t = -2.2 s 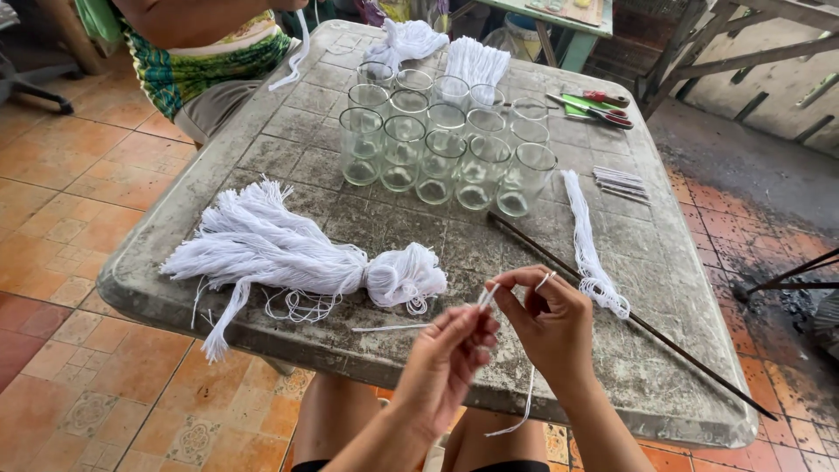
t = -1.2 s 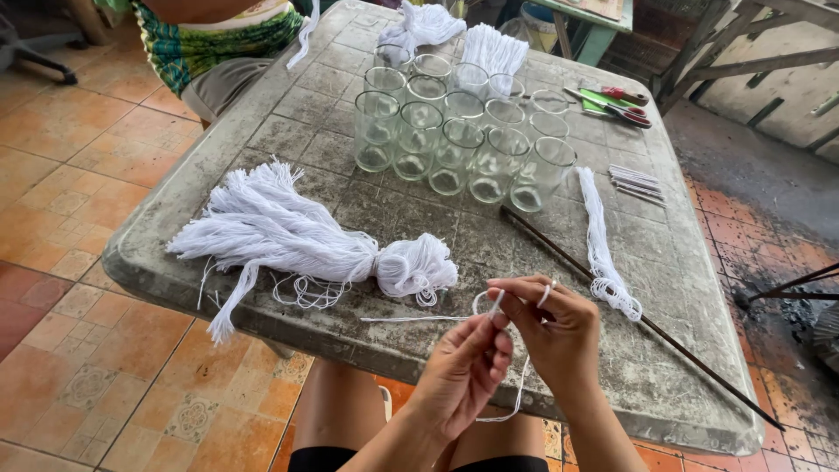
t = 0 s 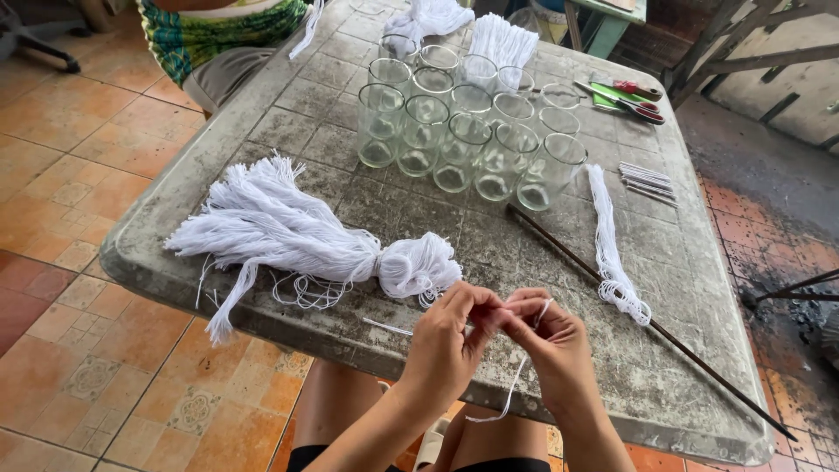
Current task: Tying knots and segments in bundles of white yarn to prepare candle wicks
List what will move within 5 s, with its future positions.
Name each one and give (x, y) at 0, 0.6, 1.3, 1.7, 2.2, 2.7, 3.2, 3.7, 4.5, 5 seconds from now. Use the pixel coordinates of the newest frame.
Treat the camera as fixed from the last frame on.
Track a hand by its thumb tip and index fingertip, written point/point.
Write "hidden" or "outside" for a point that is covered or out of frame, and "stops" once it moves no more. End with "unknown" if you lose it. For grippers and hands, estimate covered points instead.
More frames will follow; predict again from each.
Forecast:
white yarn strand: (509, 315) (502, 325) (500, 325) (489, 328) (487, 323) (486, 326) (486, 325) (491, 331) (485, 334) (485, 315)
left hand: (505, 316)/(496, 307) (491, 314)/(487, 321) (489, 322)/(488, 324) (485, 318)/(484, 325) (480, 322)/(480, 324) (476, 329)/(475, 331) (474, 325)/(476, 331) (480, 324)/(482, 328) (468, 316)/(469, 325) (466, 305)/(468, 288)
right hand: (501, 320)/(500, 316) (499, 331)/(500, 332) (502, 329)/(504, 334) (493, 329)/(488, 323) (487, 332)/(487, 318) (489, 326)/(494, 320) (485, 335)/(481, 318) (493, 326)/(493, 329) (491, 326)/(485, 319) (482, 329)/(483, 333)

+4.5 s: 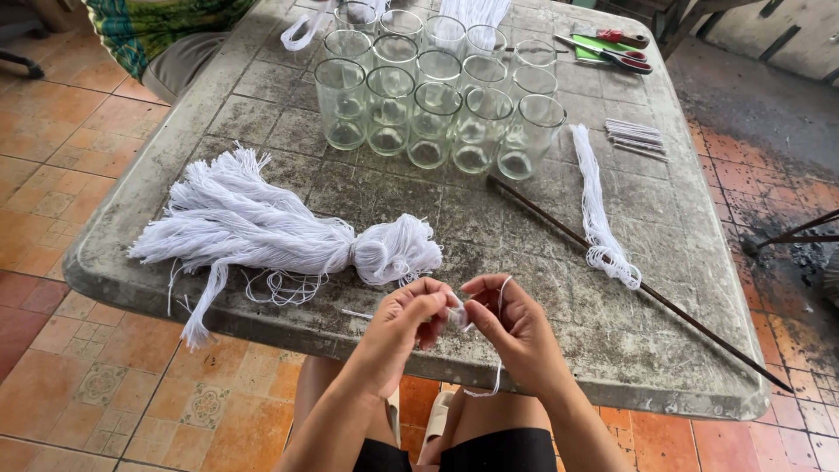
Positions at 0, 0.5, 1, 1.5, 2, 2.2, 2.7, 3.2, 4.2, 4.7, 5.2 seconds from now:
white yarn strand: (465, 315) (464, 295) (482, 299) (478, 301) (478, 306) (486, 310) (478, 318) (474, 319) (476, 309) stops
left hand: (445, 298)/(448, 307) (441, 287)/(446, 268) (459, 314)/(460, 324) (463, 317)/(462, 317) (450, 309)/(457, 316) (449, 304)/(457, 305) (453, 294)/(456, 306) (461, 292)/(464, 305) (475, 319)/(467, 315) (465, 310)/(461, 313) (461, 319)/(458, 318)
right hand: (471, 306)/(465, 299) (462, 310)/(465, 313) (482, 313)/(483, 315) (481, 315)/(478, 315) (492, 311)/(491, 319) (494, 319)/(493, 321) (485, 328)/(488, 325) (479, 331)/(475, 320) (484, 311)/(486, 314) (481, 316)/(473, 318) (475, 318)/(477, 319)

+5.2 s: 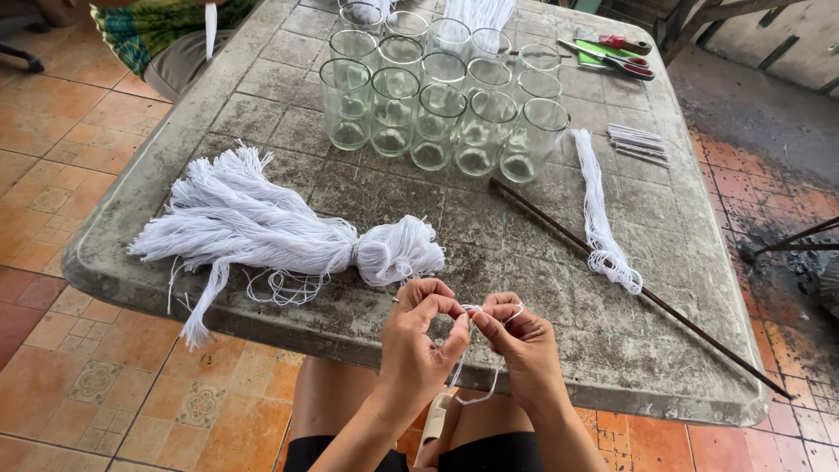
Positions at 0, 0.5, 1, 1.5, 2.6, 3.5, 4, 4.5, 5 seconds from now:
white yarn strand: (475, 312) (476, 308) (474, 316) (483, 319) (476, 327) (519, 326) (491, 314) (471, 310) (476, 311)
left hand: (464, 319)/(460, 319) (474, 321)/(467, 319) (457, 318)/(455, 323) (461, 332)/(456, 332) (452, 305)/(458, 324) (494, 335)/(489, 313) (474, 299)/(470, 304) (469, 289)/(462, 298) (463, 305)/(455, 301)
right hand: (477, 319)/(479, 320) (482, 315)/(480, 316) (480, 320)/(483, 323) (504, 315)/(505, 320) (478, 322)/(475, 329) (542, 293)/(532, 297) (509, 307)/(495, 297) (487, 307)/(476, 297) (486, 300)/(483, 305)

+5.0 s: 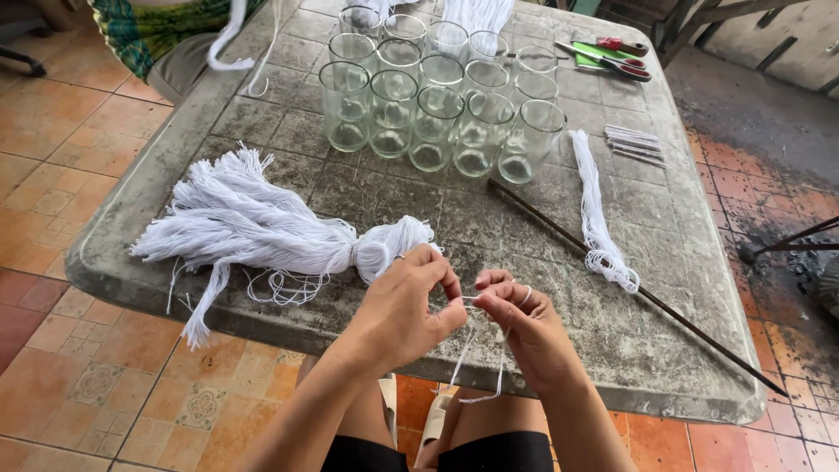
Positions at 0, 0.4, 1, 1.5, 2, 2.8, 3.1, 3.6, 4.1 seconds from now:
white yarn strand: (475, 312) (495, 317) (511, 330) (553, 318) (524, 325) stops
left hand: (462, 306)/(454, 302) (484, 307)/(479, 291) (460, 360)/(465, 382) (401, 300)/(396, 290) (392, 279)/(384, 279) (368, 276)/(369, 274) (402, 285)/(396, 283) (405, 286)/(397, 284) (392, 262)/(389, 265)
right hand: (485, 301)/(482, 306) (513, 278)/(472, 267) (566, 255)/(547, 235) (545, 248)/(524, 247) (407, 275)/(408, 267) (410, 270)/(413, 271) (412, 269)/(416, 275) (413, 270)/(415, 277) (426, 272)/(426, 281)

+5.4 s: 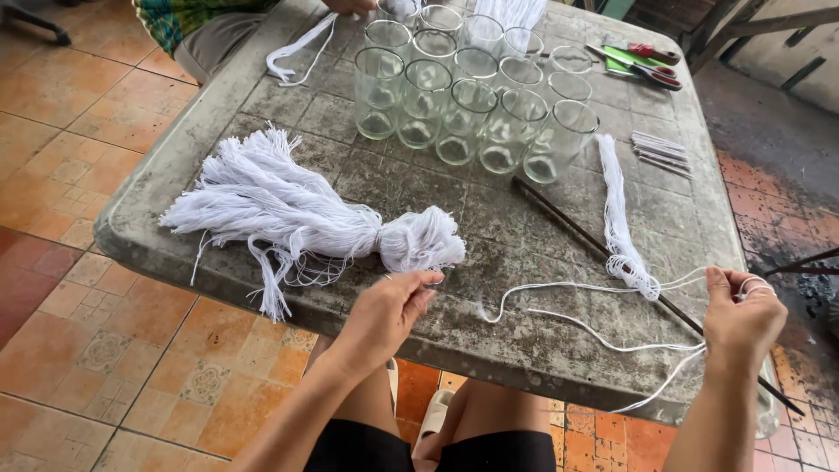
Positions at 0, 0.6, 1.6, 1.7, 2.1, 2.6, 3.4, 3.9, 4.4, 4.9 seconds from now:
white yarn strand: (642, 347) (581, 333) (569, 334) (570, 335) (571, 333) (573, 332) hidden hidden hidden hidden
white yarn strand: (590, 287) (523, 298) (500, 316) (495, 314) (494, 315) (488, 319) (489, 336) (510, 346) (497, 304) (498, 322)
left hand: (435, 297)/(443, 278) (465, 309)/(459, 306) (469, 306)/(469, 312) (469, 305)/(469, 309) (468, 298)/(468, 304) (467, 299)/(468, 299) (411, 276)/(408, 251) (514, 316)/(510, 309) (482, 319)/(482, 317) (492, 313)/(497, 303)
right hand: (714, 266)/(718, 276) (468, 331)/(468, 314) (473, 323)/(468, 322) (474, 320)/(466, 321) (472, 317)/(465, 323) (472, 327)/(463, 331) (553, 311)/(541, 316) (534, 314)/(521, 316) (495, 295)/(492, 282) (504, 320)/(502, 313)

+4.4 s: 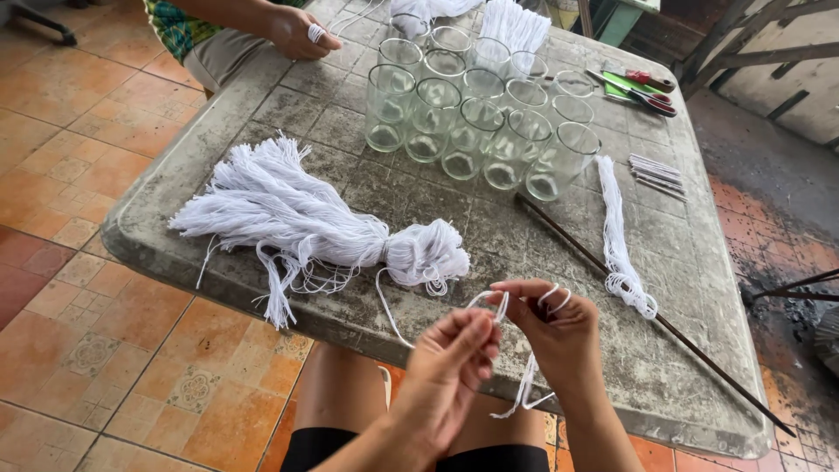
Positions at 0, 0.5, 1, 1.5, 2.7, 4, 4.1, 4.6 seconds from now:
white yarn strand: (502, 312) (504, 330) (508, 300) (496, 309) (482, 315) stops
left hand: (488, 326)/(487, 325) (499, 321)/(505, 310) (512, 331)/(507, 332) (488, 313)/(491, 301) (473, 298)/(472, 302) (472, 298)/(449, 296) (468, 295)/(449, 293) (476, 305)/(458, 295)
right hand: (499, 303)/(497, 291) (508, 328)/(506, 321) (509, 301)/(507, 297) (503, 316)/(504, 320) (494, 319)/(487, 331) (492, 331)/(497, 328) (495, 330)/(500, 327) (481, 313)/(488, 317)

